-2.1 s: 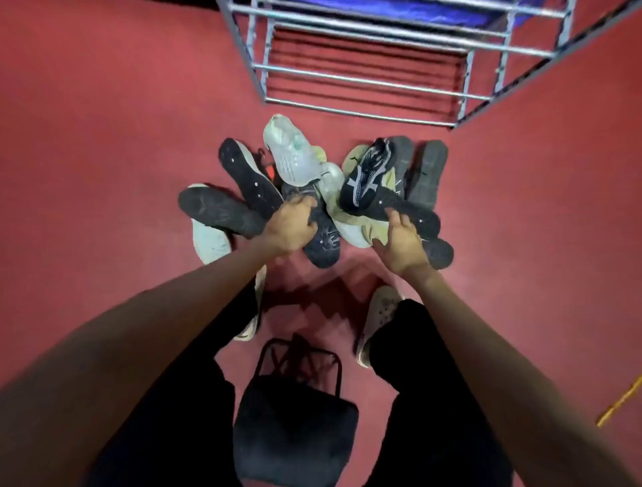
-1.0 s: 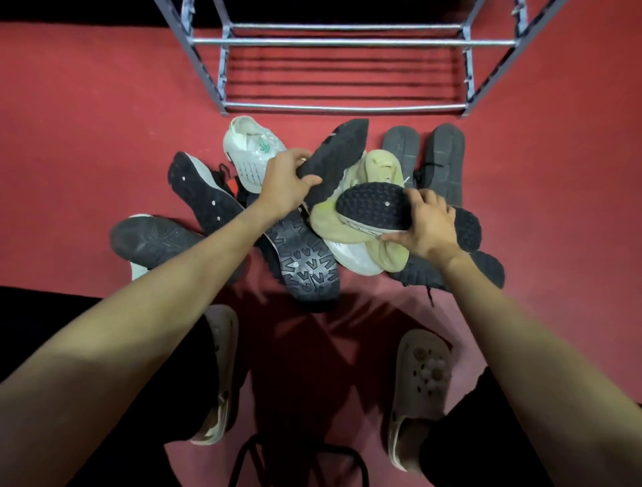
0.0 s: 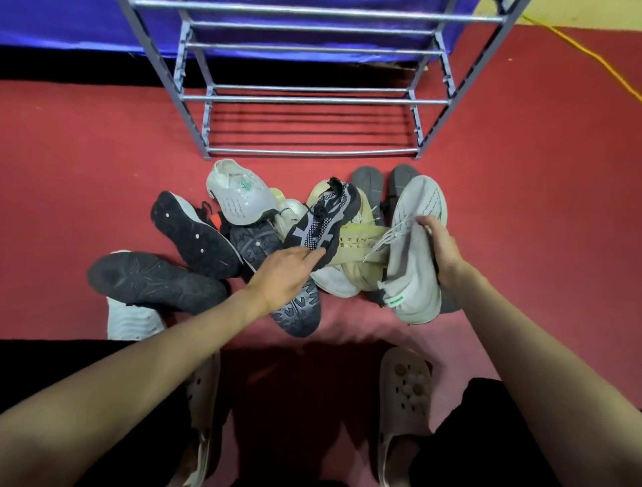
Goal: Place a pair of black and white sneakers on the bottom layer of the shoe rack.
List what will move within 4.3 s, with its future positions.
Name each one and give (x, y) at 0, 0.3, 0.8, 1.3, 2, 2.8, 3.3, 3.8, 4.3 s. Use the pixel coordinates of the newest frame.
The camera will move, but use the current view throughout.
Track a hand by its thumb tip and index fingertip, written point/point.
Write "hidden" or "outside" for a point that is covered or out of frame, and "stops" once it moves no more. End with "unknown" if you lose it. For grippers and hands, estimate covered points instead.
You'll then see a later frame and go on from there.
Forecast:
black and white patterned sneaker: (323, 221) (325, 230) (317, 215) (359, 234) (358, 243) (344, 252) (346, 250) (358, 294) (346, 266)
black and white patterned sneaker: (448, 299) (448, 299) (448, 299) (413, 289) (464, 249) (413, 204) (389, 214) (340, 225) (291, 227)
white sneaker with green tab: (414, 249) (411, 244) (368, 235) (365, 257) stops
left hand: (298, 273)/(318, 247) (316, 267)/(293, 239) (288, 212)/(279, 225) (320, 234)/(321, 244) (323, 245)/(319, 257) (328, 190)/(314, 185) (311, 222)/(308, 206) (351, 299)/(336, 262) (285, 272)/(286, 250)
right hand: (414, 220)/(409, 235) (408, 240)/(411, 236) (363, 236)/(378, 230) (439, 288)/(453, 297) (448, 267)/(461, 262) (414, 234)/(425, 220) (381, 237)/(401, 227) (319, 208)/(354, 211) (345, 267)/(375, 250)

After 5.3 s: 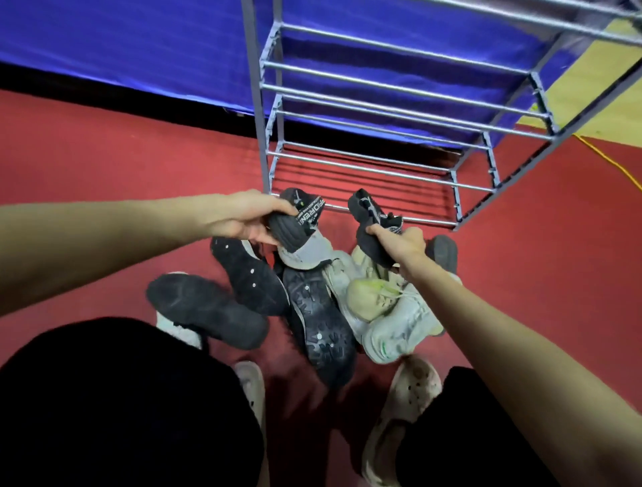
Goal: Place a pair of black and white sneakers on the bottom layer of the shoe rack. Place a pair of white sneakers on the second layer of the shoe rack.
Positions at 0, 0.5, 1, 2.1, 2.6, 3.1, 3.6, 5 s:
black and white patterned sneaker: (375, 226) (352, 175) (335, 170) (330, 179) stops
black and white patterned sneaker: (296, 218) (310, 190) (302, 174) stops
white sneaker with green tab: (403, 323) (403, 323) (403, 323) (403, 323) (403, 323) (403, 323) (403, 323) (397, 340)
white sneaker with green tab: (309, 251) (309, 251) (309, 251) (299, 237) (297, 237) (297, 229) (342, 259) (491, 311)
left hand: (297, 213)/(295, 216) (303, 198)/(307, 202) (297, 192)/(298, 192) (280, 209)/(277, 200) (274, 222)/(268, 215) (271, 222)/(256, 208) (295, 261)/(292, 251) (413, 305)/(407, 323)
right hand: (366, 226)/(381, 234) (344, 183)/(354, 193) (328, 179)/(340, 186) (313, 194)/(335, 195) (322, 221)/(333, 218) (323, 260)/(330, 256) (386, 273)/(396, 266) (461, 314)/(464, 314)

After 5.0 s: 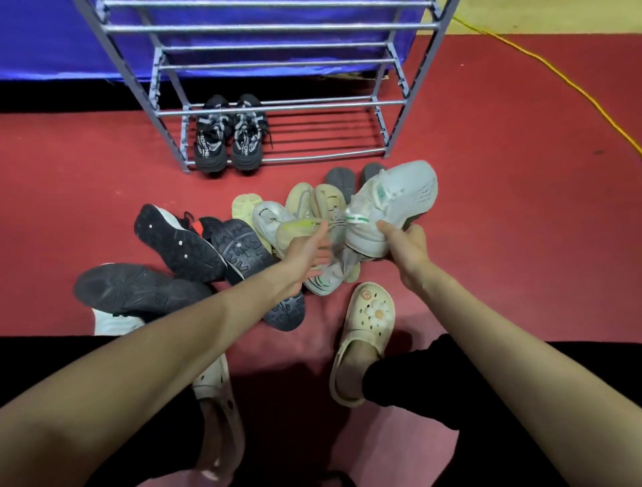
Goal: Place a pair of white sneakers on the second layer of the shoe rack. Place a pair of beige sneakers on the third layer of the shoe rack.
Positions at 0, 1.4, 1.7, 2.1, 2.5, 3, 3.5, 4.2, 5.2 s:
white sneaker with green tab: (329, 266) (317, 153) (318, 132) (316, 121) (323, 117) (319, 126) stops
white sneaker with green tab: (391, 206) (375, 148) (360, 127) (358, 116) (351, 120) stops
beige sneaker: (299, 233) (299, 233) (299, 233) (299, 233) (299, 233) (299, 233) (315, 239) (335, 207) (364, 199)
beige sneaker: (331, 204) (331, 204) (331, 204) (331, 204) (331, 204) (331, 204) (331, 204) (331, 204) (323, 226)
left hand: (329, 226)/(333, 246) (307, 174)/(311, 172) (315, 159)/(319, 159) (321, 147)/(324, 147) (327, 140)/(327, 140) (320, 149)/(319, 160) (299, 218)/(286, 216) (311, 163)/(300, 185) (304, 199)/(308, 211)
right hand: (376, 222)/(386, 223) (389, 166)/(385, 161) (374, 154)/(372, 145) (372, 142)/(362, 137) (367, 144)/(360, 139) (359, 155)/(359, 149) (318, 238)/(322, 210) (345, 201)/(350, 211) (376, 188)/(370, 214)

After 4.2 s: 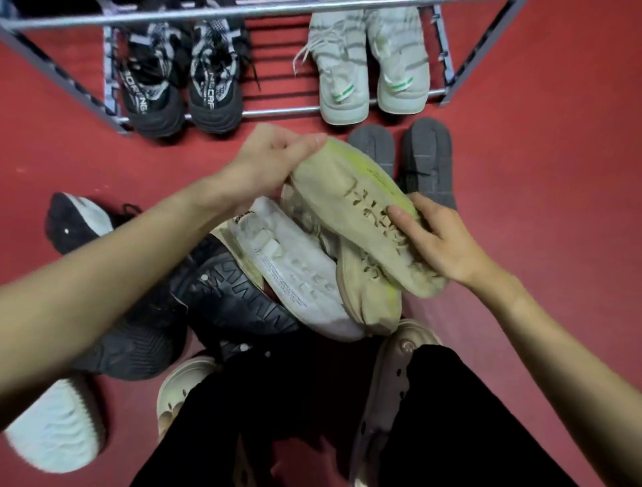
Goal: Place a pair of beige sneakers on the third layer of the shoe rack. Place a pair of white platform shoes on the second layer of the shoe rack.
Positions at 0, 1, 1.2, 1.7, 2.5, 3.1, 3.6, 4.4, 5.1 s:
beige sneaker: (366, 213) (422, 201) (428, 200) (577, 109) outside outside outside outside outside
beige sneaker: (368, 286) (347, 260) (333, 260) (326, 155) outside outside outside outside outside
white platform shoe: (296, 269) (296, 269) (296, 269) (296, 269) (296, 269) (296, 269) (296, 269) (282, 268) (298, 275)
black and green sneaker: (236, 296) (236, 296) (236, 296) (236, 296) (236, 296) (236, 296) (236, 296) (226, 300) (209, 307)
left hand: (327, 135)/(306, 172) (313, 211)/(320, 224) (293, 221)/(303, 236) (241, 201)/(300, 154) outside outside (378, 13)/(362, 15) (201, 277)/(173, 223) (186, 292)/(163, 233)
right hand: (388, 211)/(392, 221) (446, 184)/(427, 227) (423, 196)/(419, 209) (566, 126)/(529, 132) outside outside (453, 30)/outside (277, 311)/(285, 230) (288, 256)/(286, 235)

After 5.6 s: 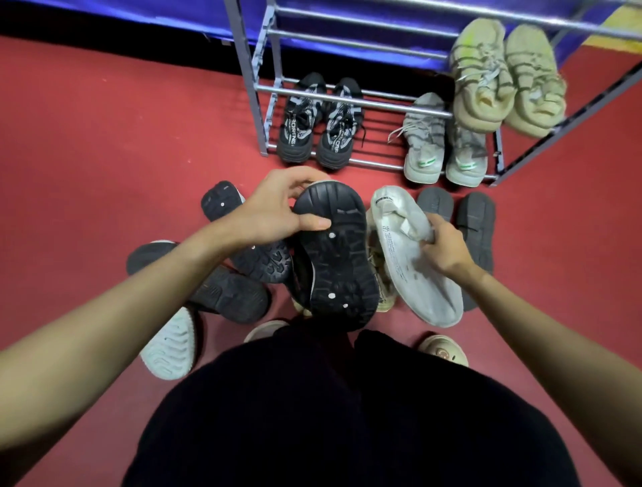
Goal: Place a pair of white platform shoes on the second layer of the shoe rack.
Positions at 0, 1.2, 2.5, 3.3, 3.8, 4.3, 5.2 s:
white platform shoe: (416, 255) (429, 237) (253, 227) (277, 232) (265, 235) (285, 225) (371, 237)
white platform shoe: (169, 344) (169, 344) (169, 344) (169, 344) (158, 307) (123, 255) (269, 240)
black and green sneaker: (336, 253) (322, 244) (312, 234) stops
dark shoe with grey sole: (206, 284) (206, 284) (206, 284) (199, 255) (190, 261) stops
left hand: (328, 224)/(334, 186) (301, 301)/(321, 292) (192, 265)/(199, 272) (180, 225)/(162, 215) (185, 294)/(142, 295) (162, 266)/(112, 261) (246, 260)/(267, 238)
right hand: (424, 242)/(415, 223) (442, 227)/(425, 202) (257, 248)/(254, 246) (286, 249)/(279, 237) (275, 250)/(266, 240) (295, 239)/(286, 231) (384, 251)/(374, 249)

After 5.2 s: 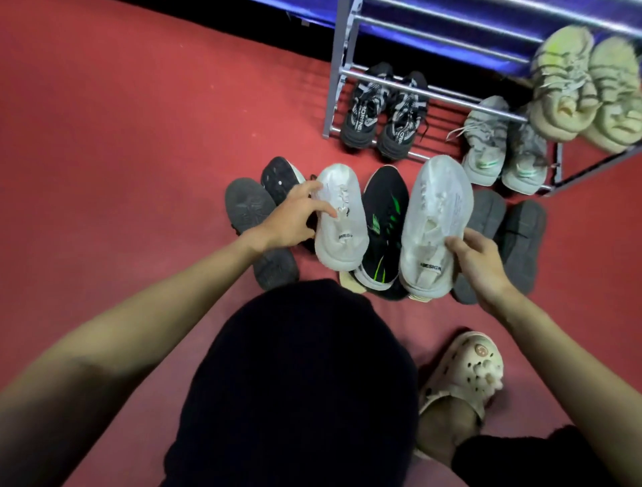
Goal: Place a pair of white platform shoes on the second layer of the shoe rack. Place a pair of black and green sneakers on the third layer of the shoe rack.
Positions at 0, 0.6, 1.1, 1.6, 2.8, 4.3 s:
white platform shoe: (435, 227) (402, 233) (407, 235) (504, 139) (433, 47) (431, 83)
white platform shoe: (340, 217) (342, 212) (349, 207) (411, 102) (383, 38) (372, 71)
black and green sneaker: (383, 227) (383, 227) (383, 227) (383, 227) (383, 227) (409, 237)
left hand: (311, 233)/(333, 216) (334, 256)/(310, 258) (338, 235)/(334, 243) (382, 132)/(374, 147) (363, 65)/(362, 75) (367, 215)/(292, 216)
right hand: (449, 241)/(438, 239) (414, 241)/(403, 234) (394, 261)/(400, 244) (483, 182)/(489, 157) (427, 73)/(429, 69) (386, 275)/(425, 243)

